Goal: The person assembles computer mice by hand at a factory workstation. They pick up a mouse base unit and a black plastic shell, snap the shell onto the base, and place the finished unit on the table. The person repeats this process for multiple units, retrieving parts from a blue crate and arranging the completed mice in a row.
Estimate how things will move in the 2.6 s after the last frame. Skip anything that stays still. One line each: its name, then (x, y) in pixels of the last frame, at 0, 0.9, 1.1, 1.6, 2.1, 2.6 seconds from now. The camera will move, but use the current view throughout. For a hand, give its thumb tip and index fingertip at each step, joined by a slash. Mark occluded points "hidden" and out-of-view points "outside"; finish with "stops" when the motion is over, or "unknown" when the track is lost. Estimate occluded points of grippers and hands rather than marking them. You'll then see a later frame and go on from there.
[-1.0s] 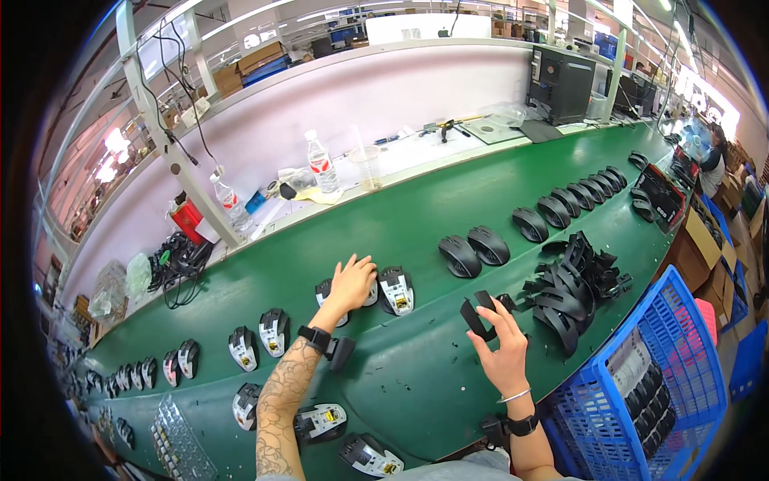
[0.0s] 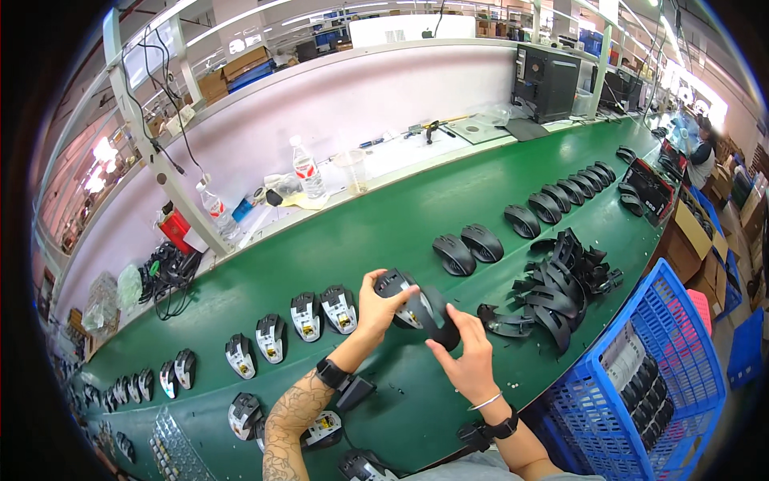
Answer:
mouse base unit: (400, 298) (407, 310) (405, 310) (417, 316) (426, 312) (413, 271)
black plastic mouse shell: (434, 317) (421, 308) (419, 303) (426, 308) (433, 299) (418, 265)
left hand: (412, 284)/(388, 272) (426, 315)/(392, 277) (421, 311)/(385, 271) (387, 286)/(410, 287) (405, 287)/(434, 298) (409, 256)/(395, 249)
right hand: (433, 342)/(452, 306) (424, 336)/(441, 300) (449, 320)/(439, 321) (458, 319)/(450, 327) (465, 306)/(451, 319) (484, 330)/(490, 313)

